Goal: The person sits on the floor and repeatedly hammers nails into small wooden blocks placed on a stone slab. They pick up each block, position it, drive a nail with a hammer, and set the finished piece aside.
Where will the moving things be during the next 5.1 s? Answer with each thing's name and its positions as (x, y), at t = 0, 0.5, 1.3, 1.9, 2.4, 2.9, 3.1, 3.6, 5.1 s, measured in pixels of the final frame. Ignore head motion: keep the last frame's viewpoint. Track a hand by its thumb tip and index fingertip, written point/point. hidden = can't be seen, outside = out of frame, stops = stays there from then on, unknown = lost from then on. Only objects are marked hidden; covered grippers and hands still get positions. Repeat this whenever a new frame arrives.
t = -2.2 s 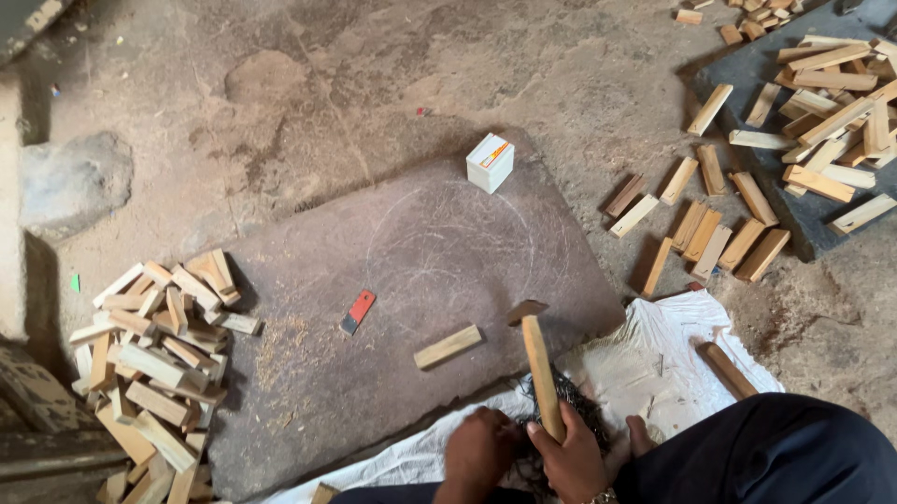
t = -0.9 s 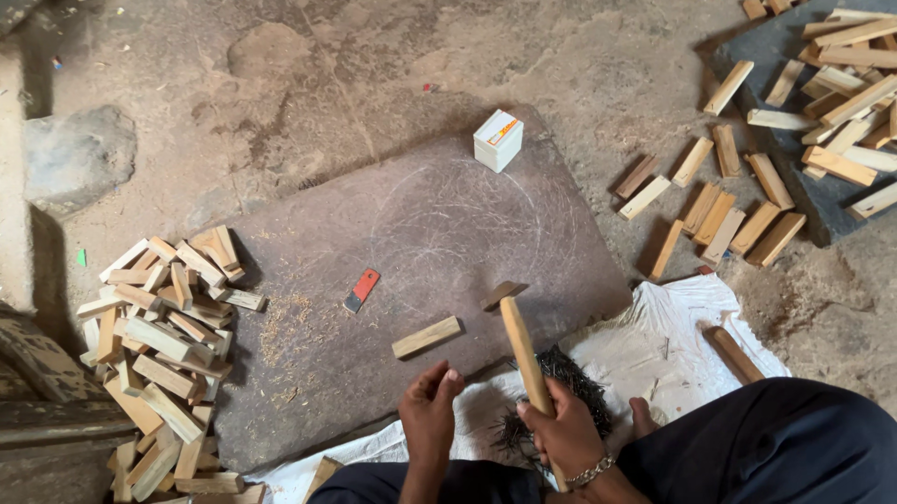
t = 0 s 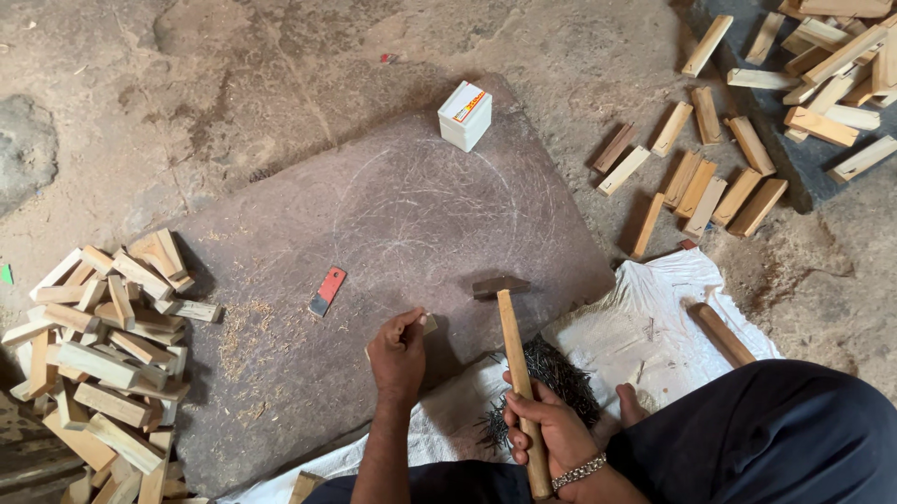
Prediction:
wooden-handled hammer: (517, 367) (513, 377) (441, 373) (438, 376) (474, 384) (513, 375) (517, 368) (495, 375) (519, 377)
pale wooden block: (405, 335) (401, 345) (374, 356) (368, 359) (370, 371) (419, 376) (427, 371) (419, 367) (419, 367)
left hand: (422, 318)/(419, 312) (417, 329)/(416, 324) (408, 343)/(373, 308) (401, 351)/(364, 313) (394, 366)/(375, 330) (391, 372)/(370, 360) (429, 378)/(423, 351) (509, 448)/(500, 438) (476, 412)/(464, 401)
right hand: (515, 395)/(504, 379) (511, 395)/(500, 387) (464, 432)/(459, 371) (454, 439)/(461, 390) (483, 448)/(493, 391) (511, 432)/(529, 381) (514, 426)/(530, 376) (509, 434)/(513, 375) (517, 425)/(533, 373)

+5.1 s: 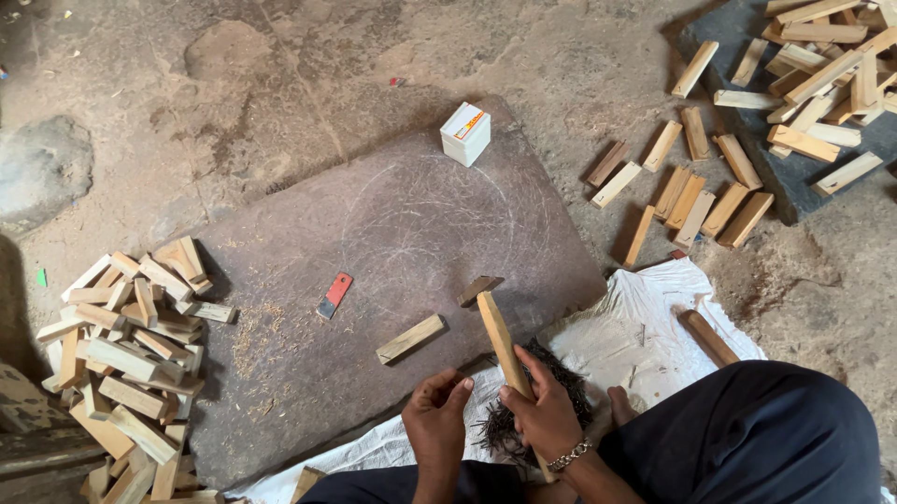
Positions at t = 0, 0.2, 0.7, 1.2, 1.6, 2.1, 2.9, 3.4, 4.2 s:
wooden-handled hammer: (505, 350) (506, 349) (504, 348) (499, 348) (480, 347) (457, 338) (470, 342) (510, 356) (517, 355)
pale wooden block: (411, 339) (411, 339) (414, 333) (408, 335) (400, 336) (391, 343) (398, 340) (413, 332) (582, 214)
left hand: (466, 382)/(456, 374) (453, 368)/(451, 359) (427, 316)/(428, 308) (427, 314)/(428, 312) (430, 320)/(417, 299) (423, 326)/(390, 295) (406, 335)/(373, 303) (415, 339)/(405, 315) (481, 296)/(463, 265)
right hand: (502, 391)/(518, 348) (503, 390)/(521, 348) (501, 388)/(518, 347) (497, 388)/(515, 347) (494, 398)/(502, 351) (479, 396)/(478, 347) (490, 402)/(489, 352) (504, 400)/(518, 370) (508, 380)/(518, 352)

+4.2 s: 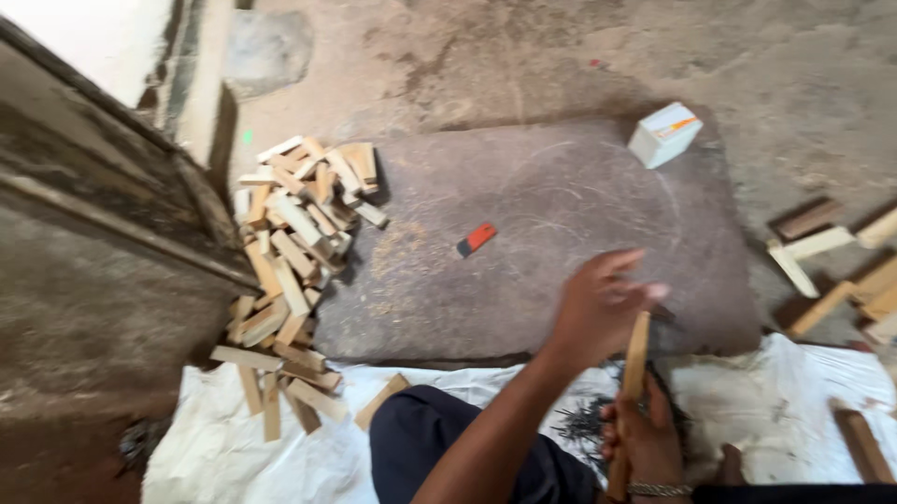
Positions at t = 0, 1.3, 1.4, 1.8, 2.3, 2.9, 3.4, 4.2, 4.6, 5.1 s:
wooden-handled hammer: (634, 371) (620, 382) (622, 380) (622, 376) (615, 363) (606, 362) (617, 367) (615, 368) (615, 364) (596, 337)
light orange wooden block: (318, 399) (507, 300) (540, 313) (550, 303) (536, 301) (536, 301) (536, 301) (535, 297) (536, 295) (523, 292)
left hand: (646, 297)/(636, 262) (482, 320)/(489, 311) (520, 319)/(527, 316) (537, 316)/(527, 291) (557, 365)/(551, 358) (585, 407)/(578, 407) (539, 339)/(540, 331) (546, 297)/(547, 290) (548, 296)/(550, 291) (552, 301)/(542, 272)
right hand: (618, 389)/(633, 369) (613, 397)/(605, 390) (614, 398)/(605, 387) (609, 392)/(600, 386) (594, 402)/(624, 376) (592, 404)/(623, 371) (595, 398)/(618, 375) (594, 394)/(606, 374) (593, 394)/(608, 375) (591, 395)/(614, 349)

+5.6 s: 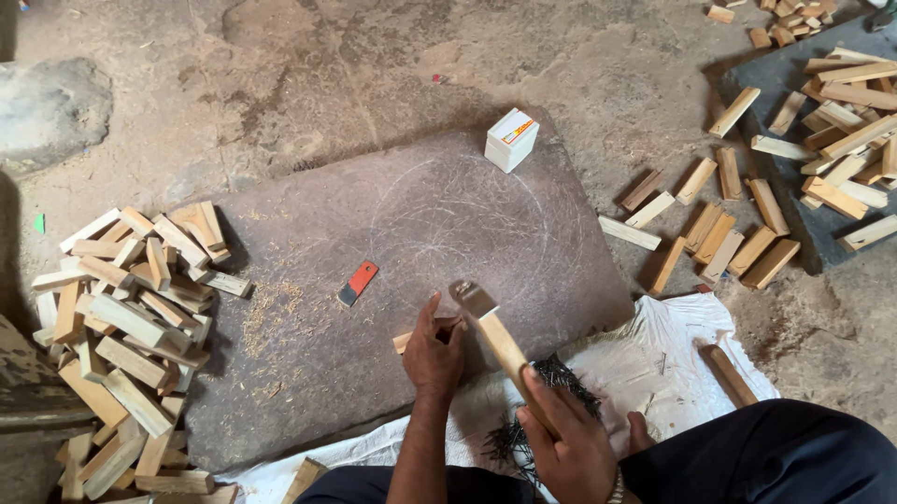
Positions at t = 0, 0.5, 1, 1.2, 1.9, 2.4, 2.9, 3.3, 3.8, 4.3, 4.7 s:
wooden-handled hammer: (510, 356) (530, 368) (534, 360) (546, 361) (549, 353) (529, 360) (523, 368) (527, 362) (539, 363) stops
light orange wooden block: (426, 335) (430, 335) (435, 343) (462, 365) (468, 336) (451, 349) (451, 349) (451, 349) (451, 349) (459, 344) (453, 339)
left hand: (464, 328)/(436, 297) (444, 330)/(423, 295) (461, 339)/(450, 302) (448, 326)/(432, 314) (462, 342)/(459, 326) (520, 428)/(505, 421) (524, 433)/(519, 434) (529, 429)/(521, 427) (482, 392)/(482, 382) (458, 328)/(457, 326) (453, 325)/(453, 316)
right hand: (518, 413)/(527, 365) (527, 419)/(539, 385) (533, 419)/(549, 366) (540, 412)/(560, 364) (540, 403)/(558, 357) (531, 412)/(541, 358) (529, 424)/(540, 370) (532, 415)/(543, 361) (533, 406)/(551, 358) stops

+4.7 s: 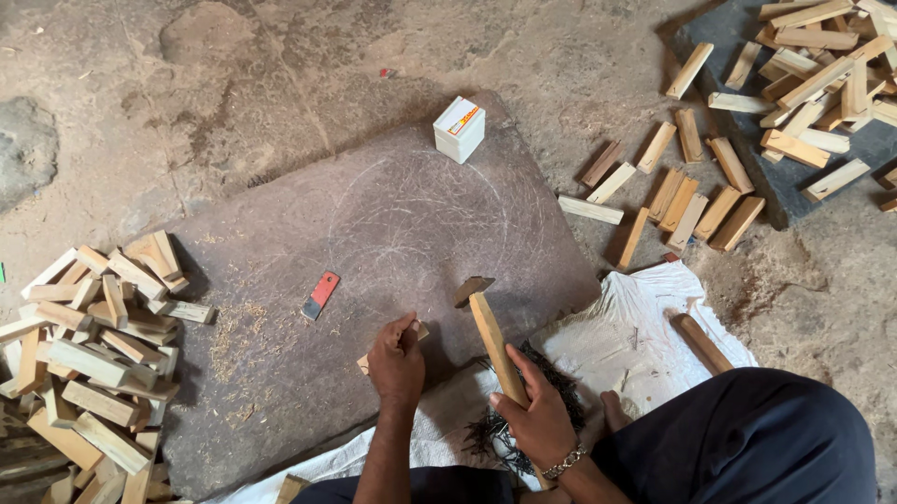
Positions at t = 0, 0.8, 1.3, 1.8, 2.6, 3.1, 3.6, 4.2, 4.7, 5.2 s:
wooden-handled hammer: (498, 354) (474, 357) (459, 350) (460, 350) (501, 364) (508, 384) (505, 366) (505, 369) (508, 371) (513, 368)
light orange wooden block: (394, 347) (382, 350) (380, 349) (382, 347) (403, 340) (553, 207) hidden hidden (655, 196) (655, 196)
dark brown wooden block: hidden hidden hidden hidden hidden hidden outside outside (381, 349) (413, 344)
left hand: (413, 326)/(412, 317) (416, 329)/(412, 312) (416, 330)/(392, 301) (412, 333)/(374, 300) (399, 357)/(392, 330) (548, 236)/(522, 217) (203, 444)/(212, 446) outside (344, 374)/(355, 363) (413, 362)/(389, 339)
right hand: (493, 399)/(510, 347) (487, 407)/(494, 354) (476, 409)/(480, 356) (476, 409)/(481, 360) (494, 401)/(506, 366) (497, 401)/(509, 369) (496, 384)/(498, 379) (497, 390)/(499, 382) (499, 396)/(501, 389) (502, 392)/(503, 378)

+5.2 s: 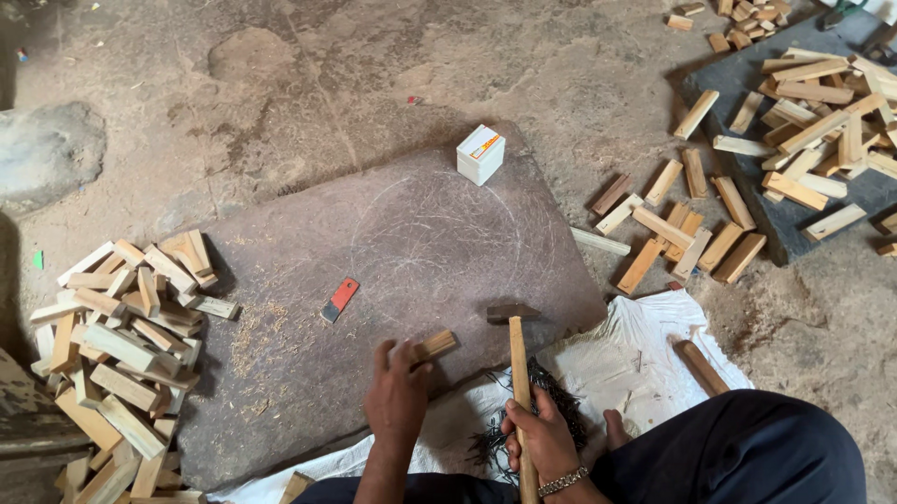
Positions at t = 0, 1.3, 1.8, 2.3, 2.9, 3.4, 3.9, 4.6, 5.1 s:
wooden-handled hammer: (520, 381) (480, 372) (511, 369) (510, 366) (511, 370) (510, 369) (503, 360) (478, 342) (491, 364)
dark brown wooden block: (428, 350) (411, 341) stops
left hand: (426, 367)/(404, 345) (492, 431)/(489, 424) (460, 391)/(458, 386) (433, 358)/(435, 340) (433, 323)/(435, 315) (431, 326)/(434, 316) (437, 325)/(436, 313) (440, 330)/(403, 297) (429, 328)/(390, 295)
right hand: (509, 403)/(510, 390) (488, 424)/(499, 367) (501, 410)/(522, 373) (500, 406)/(520, 371) (498, 406)/(516, 375) (498, 406)/(518, 375) (499, 404)/(521, 358) (488, 403)/(495, 358) (494, 409)/(501, 380)

